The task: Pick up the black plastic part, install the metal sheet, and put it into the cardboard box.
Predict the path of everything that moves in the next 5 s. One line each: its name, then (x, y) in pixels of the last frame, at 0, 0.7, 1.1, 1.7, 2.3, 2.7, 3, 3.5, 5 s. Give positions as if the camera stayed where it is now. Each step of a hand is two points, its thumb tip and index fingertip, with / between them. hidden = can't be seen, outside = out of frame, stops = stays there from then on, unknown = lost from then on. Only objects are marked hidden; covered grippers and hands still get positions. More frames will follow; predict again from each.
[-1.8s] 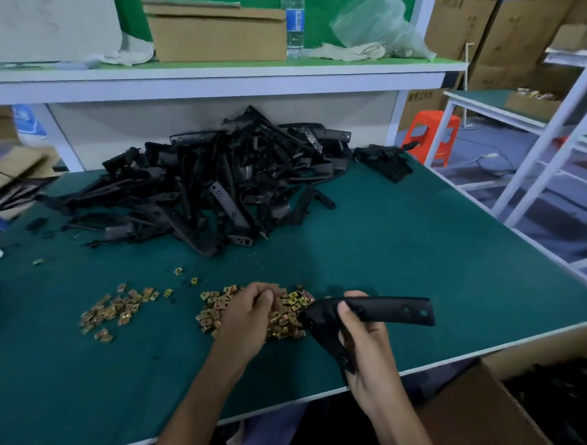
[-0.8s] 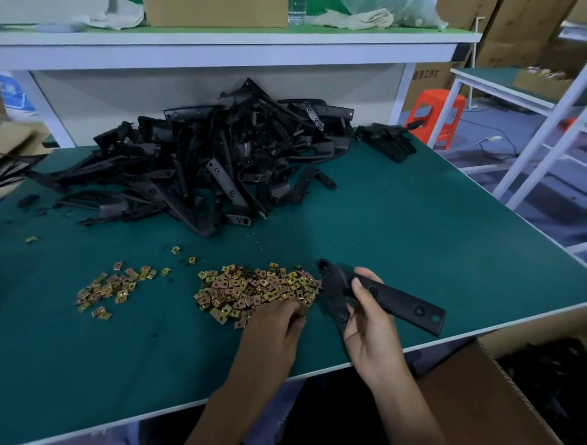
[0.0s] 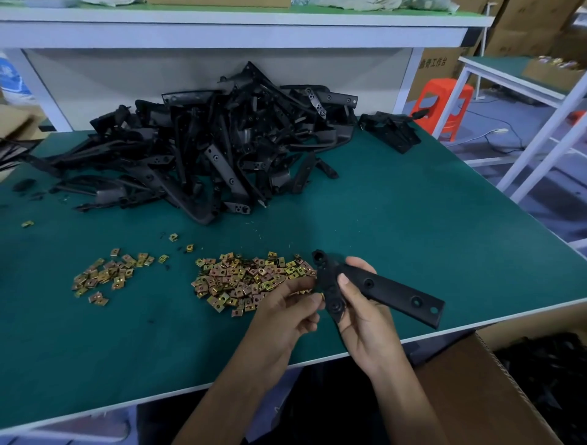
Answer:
black L-shaped plastic part: (378, 289) (366, 292) (363, 293) (365, 294) (367, 295) (365, 295) (363, 296) (359, 298) (370, 292)
small brass metal clip: (322, 296) (307, 293) (306, 293) (305, 292) (309, 292) (305, 292) (302, 292) (303, 302) (323, 289)
left hand: (318, 300)/(319, 285) (310, 300)/(313, 287) (309, 300)/(314, 287) (303, 298)/(304, 290) (310, 295)/(315, 284) (305, 295)/(307, 284) (303, 295)/(303, 287) (304, 307)/(300, 289) (266, 262)/(264, 253)
right hand: (338, 278)/(343, 259) (327, 282)/(334, 270) (322, 284)/(333, 274) (325, 282)/(335, 275) (329, 283)/(337, 276) (326, 283)/(335, 277) (322, 285)/(333, 278) (319, 290)/(327, 284) (329, 279)/(338, 279)

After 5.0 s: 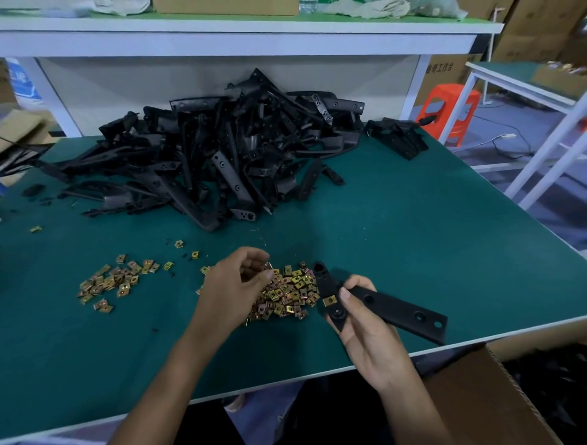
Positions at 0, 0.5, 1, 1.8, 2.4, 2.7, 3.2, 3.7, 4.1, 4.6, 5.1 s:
black L-shaped plastic part: (378, 304) (376, 304) (375, 305) (374, 307) (366, 311) (398, 342) hidden hidden hidden hidden hidden
black L-shaped plastic part: (310, 179) (310, 179) (310, 179) (310, 179) (310, 179) (310, 179) (310, 179) (310, 179) (311, 168) (379, 240) (379, 300)
small brass metal clip: (329, 300) (329, 302) (326, 308) (320, 311) (312, 325) (339, 353) hidden hidden hidden hidden hidden
small brass metal clip: (270, 267) (268, 273) (298, 277) (306, 282) (305, 294) (331, 320) hidden hidden hidden hidden hidden
left hand: (272, 271)/(269, 262) (268, 273)/(271, 267) (291, 280)/(301, 275) (306, 291)/(308, 276) (301, 300)/(303, 278) (316, 316)/(318, 303) (338, 310)/(339, 310) (285, 307)/(286, 305) (243, 316)/(251, 307) (290, 255)/(291, 247) (293, 258)/(291, 248)
right hand: (336, 290)/(345, 289) (336, 291)/(345, 289) (334, 294)/(342, 288) (333, 296)/(339, 285) (323, 305)/(330, 294) (353, 335)/(357, 315) outside (318, 200)/(311, 184) (321, 173)/(317, 157) (368, 237)/(364, 228) (347, 294)/(348, 280)

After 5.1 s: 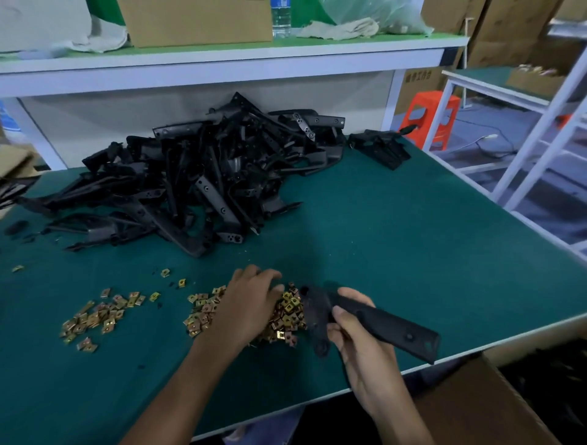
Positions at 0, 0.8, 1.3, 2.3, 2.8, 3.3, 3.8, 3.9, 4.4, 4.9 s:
black L-shaped plastic part: (367, 318) (379, 311) (381, 313) (367, 320) (357, 318) (369, 317) stops
small brass metal clip: hidden hidden hidden (305, 321) (312, 331) (324, 318) stops
small brass metal clip: hidden hidden hidden hidden hidden hidden (286, 290) (277, 290) (271, 298) (286, 306)
left hand: (280, 279)/(279, 269) (294, 265)/(297, 267) (286, 286)/(287, 295) (301, 324)/(304, 312) (311, 335)/(307, 309) (281, 293)/(279, 290) (280, 288)/(287, 287) (273, 292)/(282, 287) (274, 294)/(264, 288) (278, 313)/(286, 306)
right hand: (335, 315)/(336, 299) (348, 299)/(338, 284) (350, 299)/(341, 281) (330, 311)/(329, 282) (315, 313)/(316, 287) (332, 308)/(331, 283) stops

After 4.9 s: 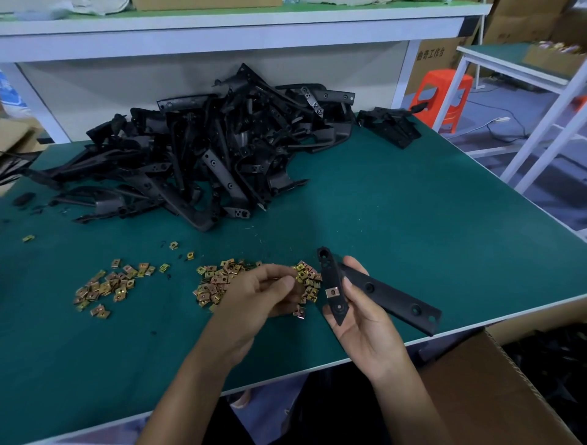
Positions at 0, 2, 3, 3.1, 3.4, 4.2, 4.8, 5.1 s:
black L-shaped plastic part: hidden hidden (257, 170) (264, 186) (322, 316) (344, 316) (345, 312) (345, 307)
left hand: (288, 284)/(296, 278) (324, 309)/(331, 299) (209, 306)/(221, 304) (203, 286)/(224, 291) (261, 316)/(286, 327) (212, 282)/(222, 281) (204, 271)/(198, 274) (202, 273)/(197, 281)
right hand: (340, 281)/(341, 258) outside (283, 171)/(278, 171) (300, 191)/(284, 181) (370, 330)/(357, 292) (323, 294)/(310, 278) (319, 292)/(304, 282) (315, 290)/(298, 280)

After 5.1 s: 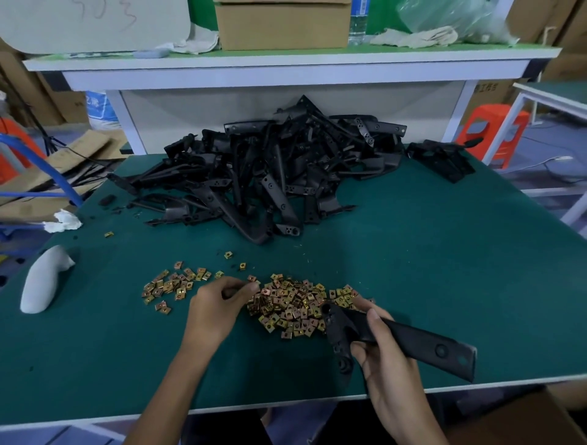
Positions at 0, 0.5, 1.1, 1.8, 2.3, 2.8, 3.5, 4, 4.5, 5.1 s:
small brass metal clip: (257, 284) (260, 289) hidden hidden (334, 341) (338, 340) (340, 339) (341, 338) (337, 342) (334, 343)
small brass metal clip: hidden hidden hidden hidden hidden hidden (283, 287) (305, 312) (311, 314) (318, 317)
left hand: (256, 283)/(250, 290) (252, 298)/(258, 289) (328, 340)/(339, 333) (335, 342)/(335, 328) (289, 314)/(289, 312) (280, 283)/(287, 288) (273, 290)/(286, 281) (305, 318)/(310, 306) (325, 329)/(337, 325) (323, 317)/(328, 310)
right hand: (367, 314)/(349, 301) (365, 308)/(348, 297) (352, 325)/(354, 307) (343, 324)/(349, 313) (350, 326)/(350, 312) stops

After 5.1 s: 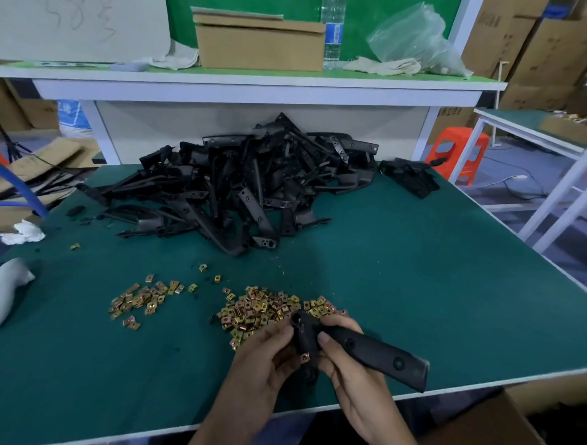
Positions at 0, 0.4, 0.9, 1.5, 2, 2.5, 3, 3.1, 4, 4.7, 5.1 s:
black L-shaped plastic part: (358, 346) (357, 349) (363, 359) hidden hidden hidden hidden hidden hidden hidden hidden
black L-shaped plastic part: (213, 233) (213, 233) (213, 233) (213, 233) (213, 233) (211, 233) (251, 244) (277, 287) (336, 328) (328, 327) (339, 325)
small brass metal clip: (305, 358) (306, 364) (308, 375) hidden hidden hidden hidden hidden hidden hidden hidden
small brass metal clip: (289, 332) (294, 334) (303, 340) hidden hidden hidden hidden hidden hidden hidden hidden
left hand: (294, 332)/(300, 325) (295, 340)/(296, 328) (304, 343)/(300, 330) (377, 404)/(387, 397) (292, 354)/(298, 347) (241, 360)/(251, 354) (206, 333)/(222, 326) (193, 322)/(213, 323) (265, 302)/(274, 304) (253, 311)/(250, 316) (281, 313)/(285, 338)
right hand: (321, 339)/(320, 325) (318, 342)/(319, 330) (318, 355)/(317, 335) outside (373, 305)/(370, 291) (233, 258)/(235, 237) (286, 240)/(289, 220) (297, 251)/(297, 229) (340, 322)/(324, 310) (332, 323)/(320, 311) (335, 318)/(326, 309)

